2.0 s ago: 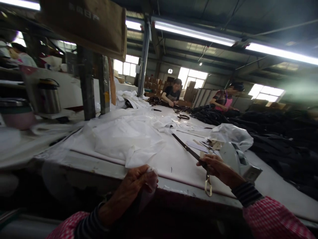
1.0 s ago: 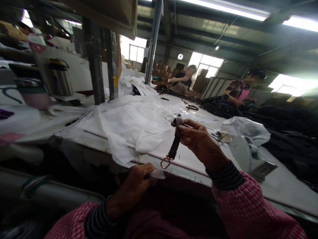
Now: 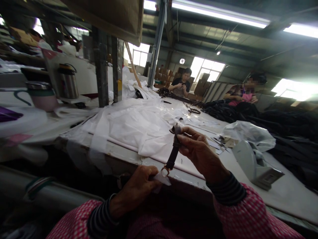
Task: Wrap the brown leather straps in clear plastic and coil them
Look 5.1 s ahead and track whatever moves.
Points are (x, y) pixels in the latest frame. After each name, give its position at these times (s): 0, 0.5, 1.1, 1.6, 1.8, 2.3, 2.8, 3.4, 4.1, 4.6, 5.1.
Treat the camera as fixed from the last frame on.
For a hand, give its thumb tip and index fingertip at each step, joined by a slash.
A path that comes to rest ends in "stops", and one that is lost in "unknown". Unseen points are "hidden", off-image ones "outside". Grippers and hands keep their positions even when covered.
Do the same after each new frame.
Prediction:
brown leather strap with metal clasps: (176, 144) (178, 143) (179, 145) (167, 153) (158, 163) (158, 169) (168, 146) (176, 147) (176, 143) (180, 144) (181, 149)
long clear plastic sleeve: (162, 179) (161, 179) (159, 179) (153, 177) (144, 186) (131, 214) (139, 184) (145, 181) (148, 175) stops
left hand: (162, 184)/(161, 186) (162, 186)/(159, 187) (164, 171)/(166, 178) (153, 162)/(154, 172) (144, 172)/(146, 182) (131, 188)/(134, 201) (140, 167)/(143, 179) (159, 188)/(156, 178) (161, 178)/(156, 168) (165, 188)/(160, 173) (161, 194)/(162, 179)
right hand: (178, 136)/(178, 133) (182, 135)/(181, 131) (183, 140)/(183, 137) (166, 160)/(168, 163) (165, 163)/(157, 172) (163, 147)/(161, 151) (178, 128)/(181, 128) (187, 129)/(190, 128) (185, 126)/(191, 127) (189, 132)/(193, 129) (187, 138)/(190, 131)

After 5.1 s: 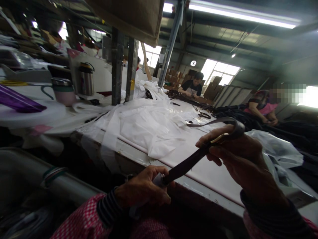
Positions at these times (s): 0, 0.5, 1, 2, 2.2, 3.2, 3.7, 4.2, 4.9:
brown leather strap with metal clasps: (197, 157) (193, 161) (192, 162) (194, 160) (197, 158) (195, 163) (198, 165) (189, 147) (216, 67)
long clear plastic sleeve: (158, 181) (160, 178) (161, 177) (169, 178) (172, 177) (175, 188) (172, 179) (168, 169) (180, 131)
left hand: (172, 203)/(173, 186) (178, 196)/(172, 178) (176, 197)/(171, 179) (180, 192)/(181, 170) (184, 188)/(185, 169) (187, 166)/(185, 172) unknown
right hand: (208, 146)/(212, 139) (199, 156)/(202, 151) (198, 161)/(200, 154) (192, 167)/(185, 165) (192, 160)/(187, 165) (201, 155)/(193, 151) (211, 138)/(184, 133) (201, 122)/(172, 122) (247, 25)/(216, 54)

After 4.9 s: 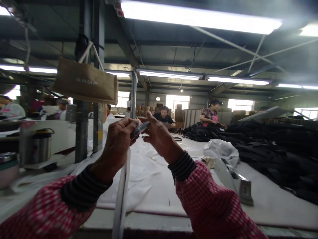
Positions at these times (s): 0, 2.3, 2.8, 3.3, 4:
brown leather strap with metal clasps: (139, 130) (167, 137) (194, 142) (203, 154) (228, 192)
long clear plastic sleeve: (125, 176) (182, 147) (210, 150) (216, 161) (233, 193)
right hand: (145, 113)/(139, 122) outside outside outside/(288, 238) (257, 202)/(256, 211)

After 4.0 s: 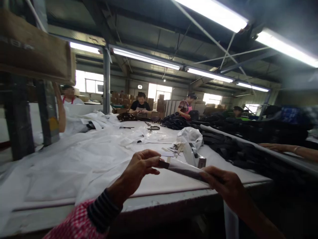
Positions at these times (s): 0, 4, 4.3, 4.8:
brown leather strap with metal clasps: (183, 169) (187, 199) (173, 175) (167, 151)
long clear plastic sleeve: (186, 170) (190, 197) (173, 174) (166, 150)
left hand: (161, 156)/(159, 157) (187, 208)/(176, 208) (172, 159)/(177, 180) (170, 154)/(173, 155)

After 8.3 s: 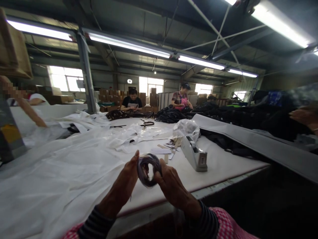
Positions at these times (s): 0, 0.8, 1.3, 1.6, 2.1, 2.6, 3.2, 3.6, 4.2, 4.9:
brown leather strap with metal clasps: (150, 170) (148, 183) (151, 177) (150, 168) (151, 170) (150, 169) (143, 160) (140, 160) (135, 159) (135, 160)
long clear plastic sleeve: (150, 170) (148, 184) (151, 178) (150, 168) (151, 170) (150, 169) (143, 160) (140, 160) (135, 159) (135, 160)
small cardboard strip: (161, 147) (161, 147) (161, 147) (161, 147) (161, 147) (161, 147) (161, 147) (160, 146) (159, 148) (143, 163)
left hand: (140, 151)/(147, 162) (143, 192)/(150, 184) (151, 180)/(152, 182) (151, 178)/(153, 175) (151, 177)/(149, 178) (153, 178)/(151, 177) (144, 161)/(140, 166) unknown
right hand: (156, 175)/(154, 172) (160, 181)/(152, 176) (154, 182)/(153, 175) (151, 180)/(151, 176) (160, 173)/(155, 162) (155, 177)/(153, 173) unknown

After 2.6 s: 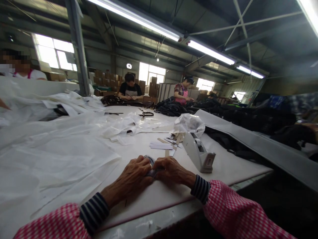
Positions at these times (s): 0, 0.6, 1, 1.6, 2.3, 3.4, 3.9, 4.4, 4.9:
brown leather strap with metal clasps: (150, 166) (142, 156) (138, 155) (133, 154) (133, 155) (135, 154) (135, 153) (141, 165) (142, 165)
long clear plastic sleeve: (150, 166) (142, 156) (138, 155) (133, 154) (133, 155) (135, 154) (135, 153) (141, 165) (142, 167)
small cardboard strip: (162, 141) (162, 141) (160, 140) (159, 141) (142, 160) (141, 155) (139, 158) hidden hidden
left hand: (152, 177)/(151, 175) (144, 158)/(138, 163) unknown

